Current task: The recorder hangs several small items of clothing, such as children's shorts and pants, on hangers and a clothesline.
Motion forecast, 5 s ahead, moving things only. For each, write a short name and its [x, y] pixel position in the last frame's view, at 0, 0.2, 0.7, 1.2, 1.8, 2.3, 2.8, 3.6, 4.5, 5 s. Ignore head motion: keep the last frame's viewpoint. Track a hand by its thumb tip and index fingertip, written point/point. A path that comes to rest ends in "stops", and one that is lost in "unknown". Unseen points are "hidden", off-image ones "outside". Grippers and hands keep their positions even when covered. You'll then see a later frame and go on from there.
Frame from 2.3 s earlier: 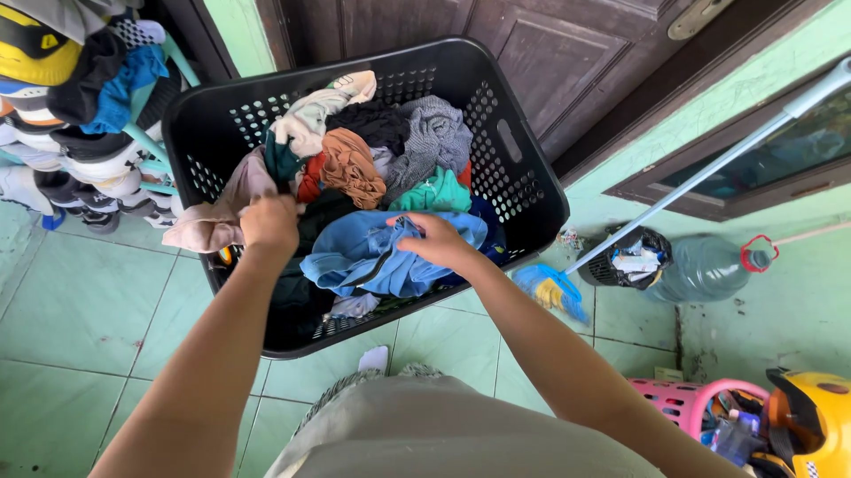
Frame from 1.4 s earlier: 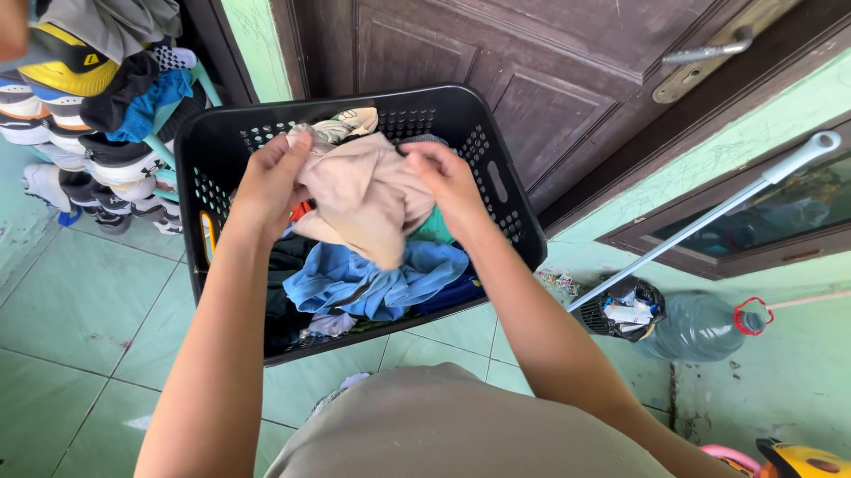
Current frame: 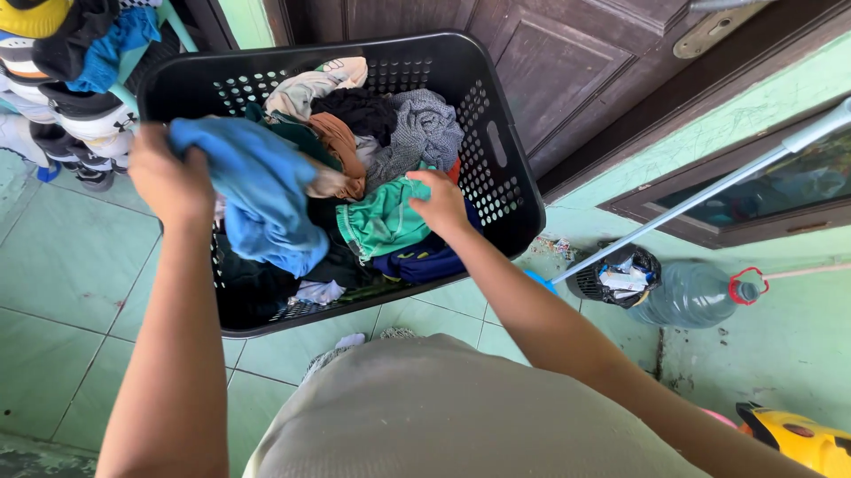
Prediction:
light blue garment: [259, 189] [264, 195] [266, 237] stops
green dinosaur-print pants: [383, 218] [383, 217] [394, 177] [358, 166] [344, 168] [334, 176] [309, 170] [316, 170] [305, 185] [261, 174]
navy polka-dot garment: [425, 259] [425, 259] [425, 259] [425, 259] [425, 259] [425, 259] [425, 259] [425, 259] [422, 258] [456, 207]
left hand: [194, 151]/[174, 135] [194, 145]/[182, 110] [375, 210]/[356, 166] [273, 116]/[265, 110] [229, 105]/[248, 102] [274, 73]/[295, 87] [195, 66]/[214, 81] [257, 151]/[229, 107] [248, 203]/[245, 193] [366, 173]/[368, 175]
right hand: [410, 200]/[407, 175] [397, 225]/[389, 176] [418, 152]/[404, 141] [411, 164]/[418, 159] [443, 123]/[437, 130] [353, 155]/[347, 110] [386, 130]/[371, 120] [400, 237]/[395, 199] [410, 249]/[424, 232] [447, 152]/[442, 139]

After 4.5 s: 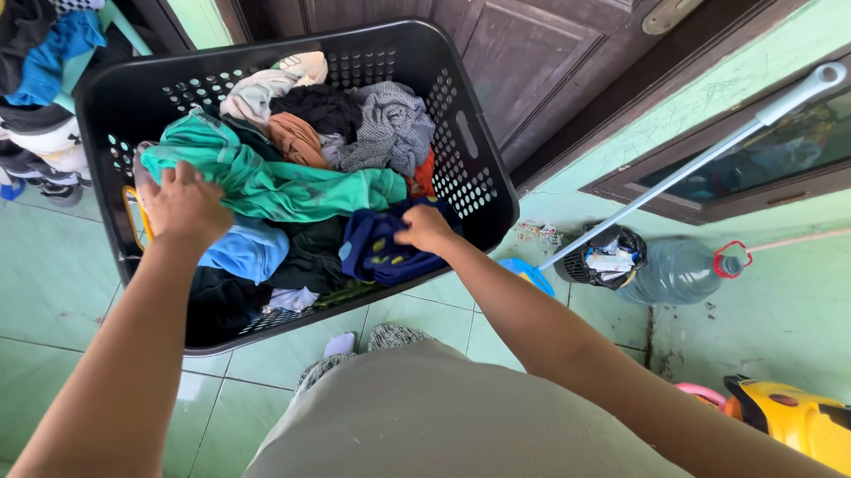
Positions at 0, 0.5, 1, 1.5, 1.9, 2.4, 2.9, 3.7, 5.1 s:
green dinosaur-print pants: [273, 182] [205, 172] [205, 172] [280, 197] [267, 183] [295, 234] [331, 246] [362, 243] outside
navy polka-dot garment: [392, 244] [384, 181] [348, 156] [382, 152] [376, 148] stops
left hand: [218, 206]/[215, 196] [334, 164]/[338, 166] [244, 71]/[248, 79] [272, 186]/[242, 146] [248, 177]/[243, 168] [284, 206]/[301, 193] [308, 218]/[290, 178] [359, 172]/[367, 148] [847, 118]/[825, 94]
right hand: [394, 238]/[407, 219] [416, 134]/[410, 121] [436, 116]/[427, 107] [456, 119]/[467, 97] [370, 163]/[368, 141] [343, 148]/[327, 152] [370, 187]/[362, 173] [423, 164]/[414, 132] outside

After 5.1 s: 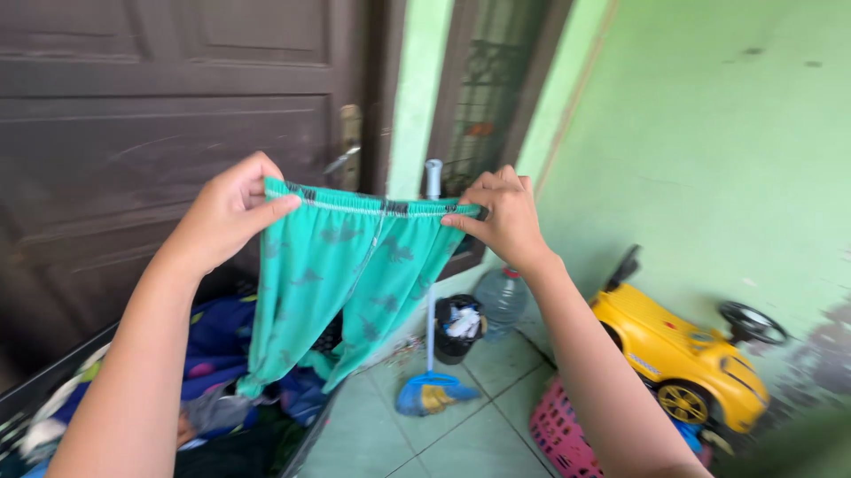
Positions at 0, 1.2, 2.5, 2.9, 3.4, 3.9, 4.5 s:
green dinosaur-print pants: [348, 272] [449, 244] outside outside outside outside outside
left hand: [296, 209]/[284, 206] [401, 118]/[403, 107] unknown
right hand: [445, 225]/[462, 209] [545, 175]/[550, 156] outside unknown

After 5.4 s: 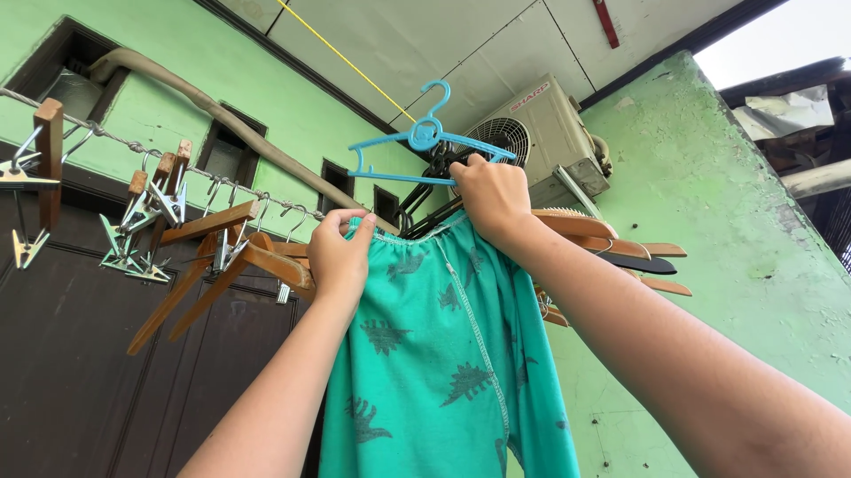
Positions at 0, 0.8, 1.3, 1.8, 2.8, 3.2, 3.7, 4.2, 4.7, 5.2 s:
green dinosaur-print pants: [439, 352] outside outside outside outside outside hidden outside outside outside
light blue plastic hanger: [425, 135] [418, 399] outside outside outside outside outside outside outside outside
left hand: [374, 217]/[363, 216] [362, 402]/[360, 401] outside outside outside outside outside outside outside outside
right hand: [463, 186]/[462, 183] [508, 428]/[520, 423] outside outside outside outside outside outside outside outside

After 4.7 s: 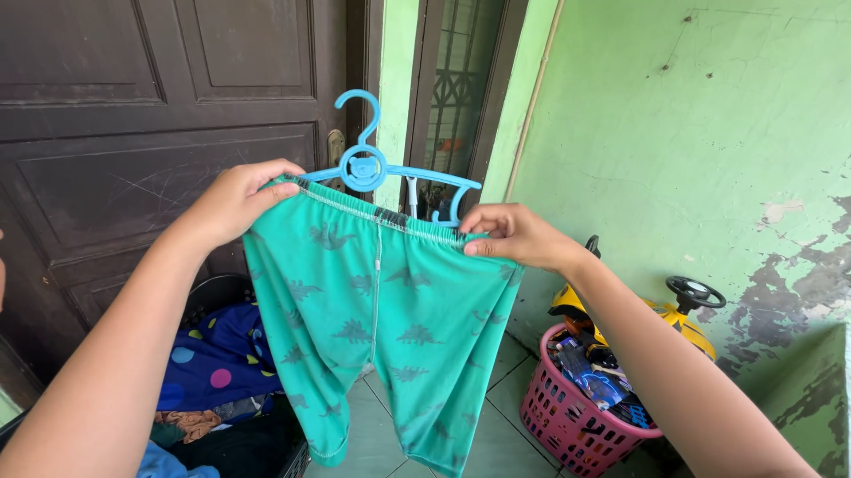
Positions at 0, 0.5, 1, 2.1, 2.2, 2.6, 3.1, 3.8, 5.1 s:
green dinosaur-print pants: [376, 319] [353, 330] [351, 334] [379, 341] [391, 340] [410, 335] [429, 328] [377, 310] [414, 310]
light blue plastic hanger: [363, 169] [331, 198] [332, 208] [388, 219] [398, 223] [432, 214] [436, 208] [374, 176] [426, 188]
left hand: [296, 191]/[305, 186] [258, 212]/[274, 211] [258, 222]/[278, 225] [306, 224]/[324, 199] [311, 229]/[322, 208] [336, 204]/[354, 203] [342, 206]/[356, 202] [286, 195]/[293, 186] [320, 204]/[325, 192]
right hand: [466, 252]/[459, 241] [485, 240]/[480, 252] [470, 246]/[461, 253] [459, 250]/[457, 219] [470, 248]/[470, 215] [516, 247]/[509, 236] [535, 230]/[524, 216] [480, 190]/[467, 171] [516, 222]/[509, 201]

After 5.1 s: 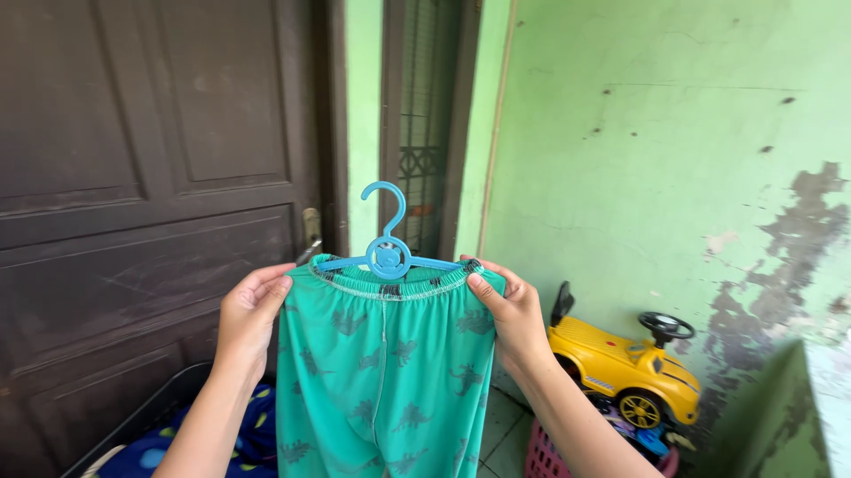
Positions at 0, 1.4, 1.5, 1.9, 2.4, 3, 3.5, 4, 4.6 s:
green dinosaur-print pants: [386, 372] [574, 335] [578, 328] [603, 291] [628, 211] [672, 127] [693, 61] [698, 30] [698, 18]
light blue plastic hanger: [388, 256] [617, 236] [622, 232] [648, 197] [678, 100] outside outside outside outside
left hand: [291, 280]/[295, 268] [526, 238]/[525, 220] [531, 234]/[529, 213] [559, 212]/[553, 185] [595, 131]/[586, 99] [630, 58]/[618, 19] outside outside outside
right hand: [469, 279]/[463, 261] [699, 280]/[697, 263] [703, 277]/[701, 261] [729, 239]/[731, 223] [759, 136]/[763, 115] [811, 28]/[817, 7] outside outside outside

